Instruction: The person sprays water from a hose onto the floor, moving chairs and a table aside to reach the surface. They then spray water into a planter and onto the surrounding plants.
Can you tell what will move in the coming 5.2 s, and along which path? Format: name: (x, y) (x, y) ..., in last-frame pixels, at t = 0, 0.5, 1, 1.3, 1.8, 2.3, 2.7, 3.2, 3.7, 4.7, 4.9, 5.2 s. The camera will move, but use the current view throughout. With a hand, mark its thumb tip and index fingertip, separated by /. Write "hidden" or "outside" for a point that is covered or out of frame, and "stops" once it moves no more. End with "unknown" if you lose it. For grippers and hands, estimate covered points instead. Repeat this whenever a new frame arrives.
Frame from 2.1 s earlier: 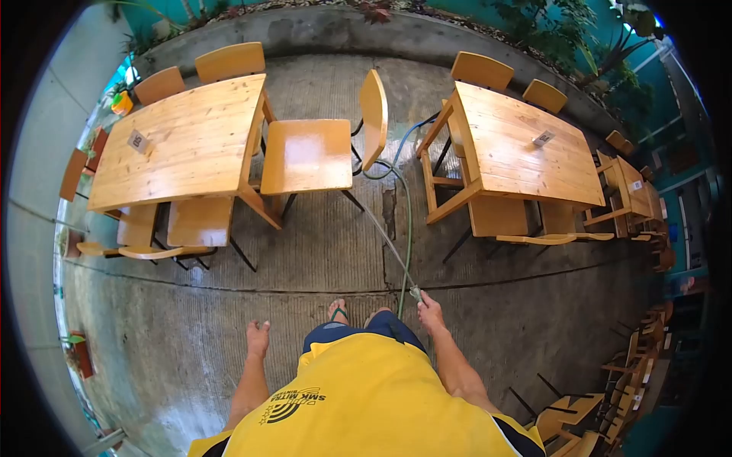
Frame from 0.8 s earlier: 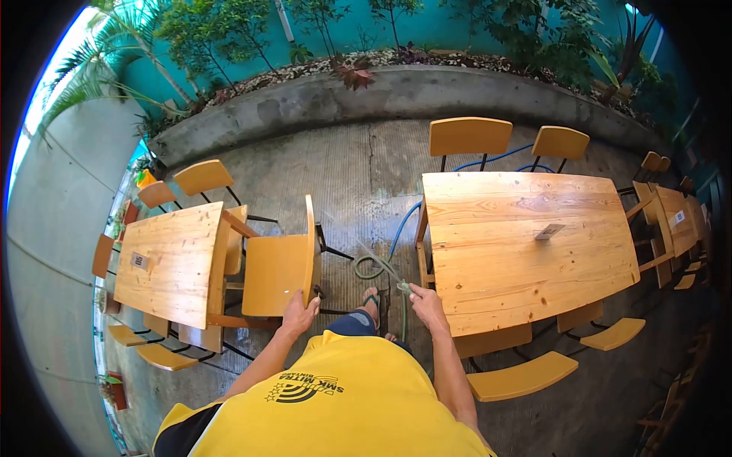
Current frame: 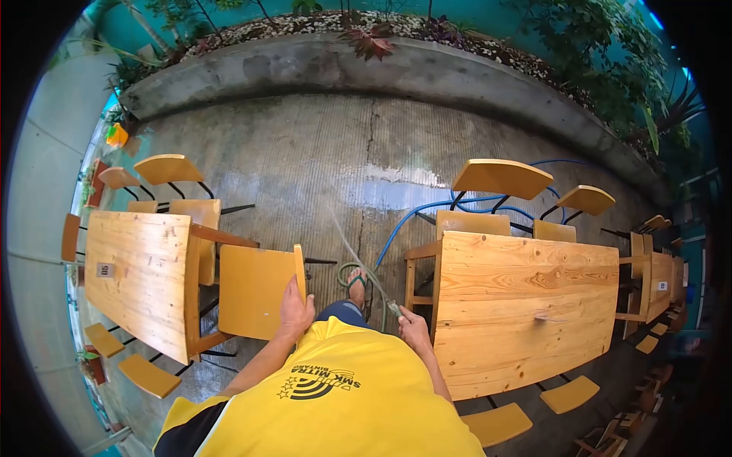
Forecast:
green garden hose with nozzle: (395, 308) (405, 303) (414, 244) (399, 171) (363, 118) (344, 106) (337, 104) (318, 103) (323, 245) (312, 106) (314, 105) (320, 103)
left hand: (310, 297)/(294, 275) (318, 291)/(293, 269) (310, 236)/(304, 230) (308, 254)/(309, 252) (306, 239)/(303, 246) (309, 251)/(297, 263) (293, 202)/(291, 212) (271, 197)/(270, 215) (293, 186)/(295, 206) (309, 201)/(311, 219) (330, 209)/(334, 225) (350, 220)/(352, 233)
right hand: (401, 318)/(402, 307) (412, 311)/(413, 300) (417, 251)/(418, 241) (403, 174)/(404, 168) (368, 116)/(368, 114) (343, 104)/(343, 104) (333, 102)/(332, 105) (319, 101)/(317, 102) (322, 104)/(316, 106) (317, 103)/(313, 106) (317, 104)/(314, 107) (323, 102)/(320, 103)

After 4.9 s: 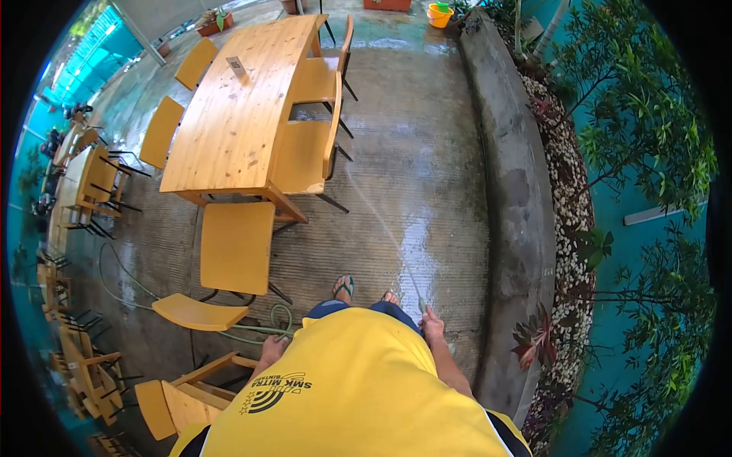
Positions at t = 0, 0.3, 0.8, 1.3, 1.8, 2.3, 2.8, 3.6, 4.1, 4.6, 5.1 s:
green garden hose with nozzle: (423, 306) (429, 312) (436, 316) (444, 324) (443, 328) (447, 303) (445, 255) (465, 235) (476, 228) (478, 238) (475, 245)
left hand: (286, 338)/(278, 336) (286, 349)/(279, 347) (277, 336)/(278, 335) (276, 329)/(278, 330) (282, 323)/(284, 324) (370, 310)/(363, 301) (379, 274)/(381, 272) (364, 202)/(352, 205) (328, 217)/(321, 217) (335, 160)/(326, 167) (349, 132)/(328, 125)
right hand: (421, 312)/(424, 305) (427, 317)/(431, 310) (434, 320)/(439, 312) (440, 330)/(446, 324) (441, 334)/(446, 328) (449, 310)/(449, 301) (450, 263)/(448, 255) (466, 236)/(467, 234) (473, 230)/(476, 228) (476, 239)/(479, 238) (475, 247)/(477, 244)

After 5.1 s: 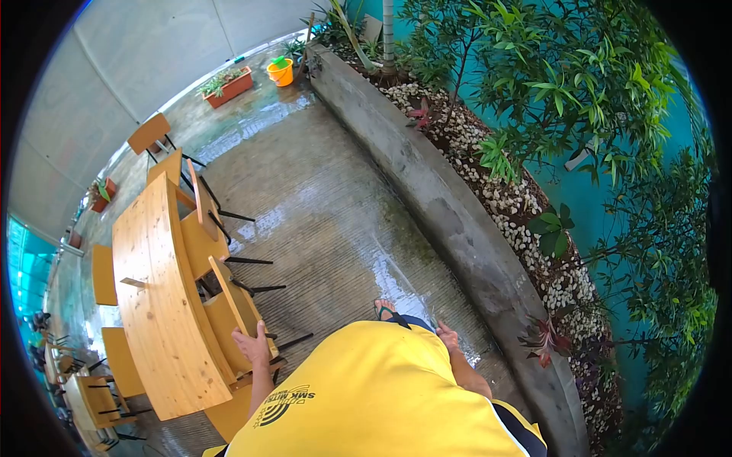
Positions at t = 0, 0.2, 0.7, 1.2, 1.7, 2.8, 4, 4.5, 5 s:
green garden hose with nozzle: (436, 324) (436, 325) (436, 321) (437, 315) (438, 303) (428, 251) (376, 95) (324, 129) (309, 125)
left hand: (258, 325)/(237, 329) (259, 325)/(239, 329) (259, 325)/(239, 329) (260, 324)/(239, 329) (259, 324)/(239, 330) (257, 325)/(238, 329) (251, 325)/(238, 335) (238, 287)/(219, 304) (293, 242)/(275, 258)
right hand: (436, 328)/(437, 320) (437, 330)/(439, 323) (435, 327)/(438, 319) (436, 323)/(441, 314) (437, 313)/(441, 302) (432, 261)/(434, 250) (377, 93)/(377, 92) (331, 129)/(329, 126) (313, 126)/(310, 122)

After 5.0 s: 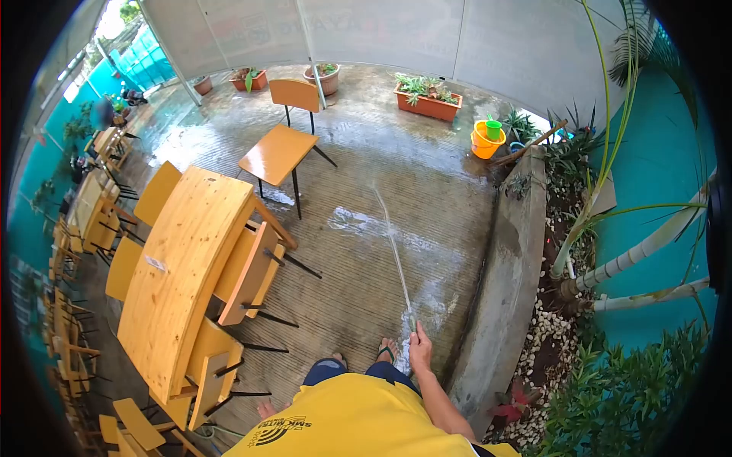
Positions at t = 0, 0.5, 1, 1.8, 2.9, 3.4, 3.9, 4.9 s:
green garden hose with nozzle: (414, 324) (416, 309) (357, 284) (343, 283) (387, 284) (398, 274) (397, 275) (434, 290)
left hand: (283, 405)/(260, 399) (277, 359)/(253, 351) (259, 278)/(237, 262) (257, 273)/(246, 270) stops
right hand: (414, 333)/(420, 320) (417, 316)/(423, 305) (362, 293)/(361, 284) (350, 292)/(348, 284) (390, 295)/(394, 282) (397, 285)/(404, 273) (395, 284)/(404, 273) (429, 297)/(440, 290)

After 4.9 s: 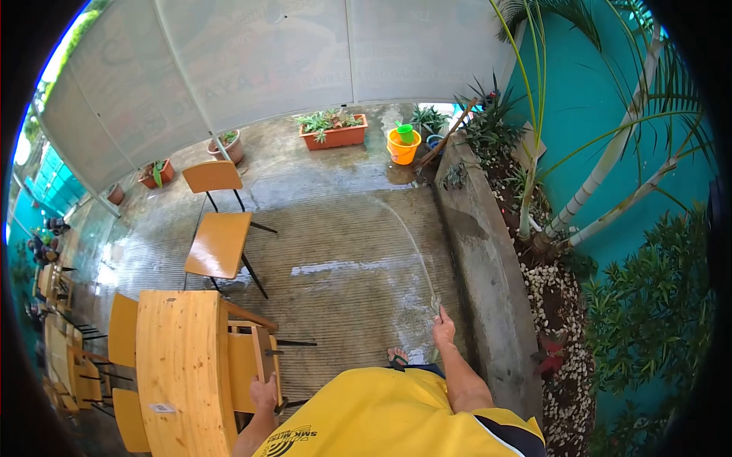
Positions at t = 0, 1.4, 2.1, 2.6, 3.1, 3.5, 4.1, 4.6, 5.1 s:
green garden hose with nozzle: (437, 308) (439, 345) (436, 337) (441, 337) (447, 332) (452, 328) (446, 341) (447, 333) (446, 324)
right hand: (436, 317)/(442, 305) (441, 355)/(442, 343) (435, 346)/(440, 335) (439, 346)/(445, 335) (444, 342)/(452, 331) (449, 338)/(457, 327) (443, 347)/(450, 337) (444, 342)/(452, 331) (444, 333)/(452, 322)

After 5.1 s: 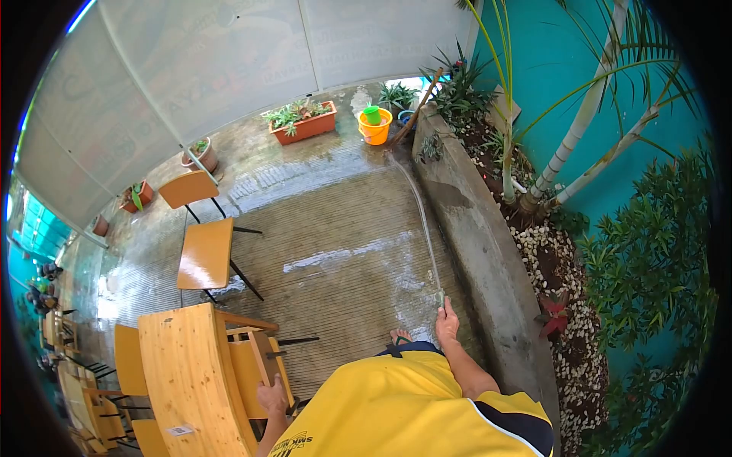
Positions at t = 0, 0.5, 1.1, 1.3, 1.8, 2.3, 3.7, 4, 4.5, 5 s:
green garden hose with nozzle: (441, 299) (440, 299) (439, 300) (437, 303) (433, 304) (435, 302) (404, 307) (405, 304) (402, 307) (401, 308)

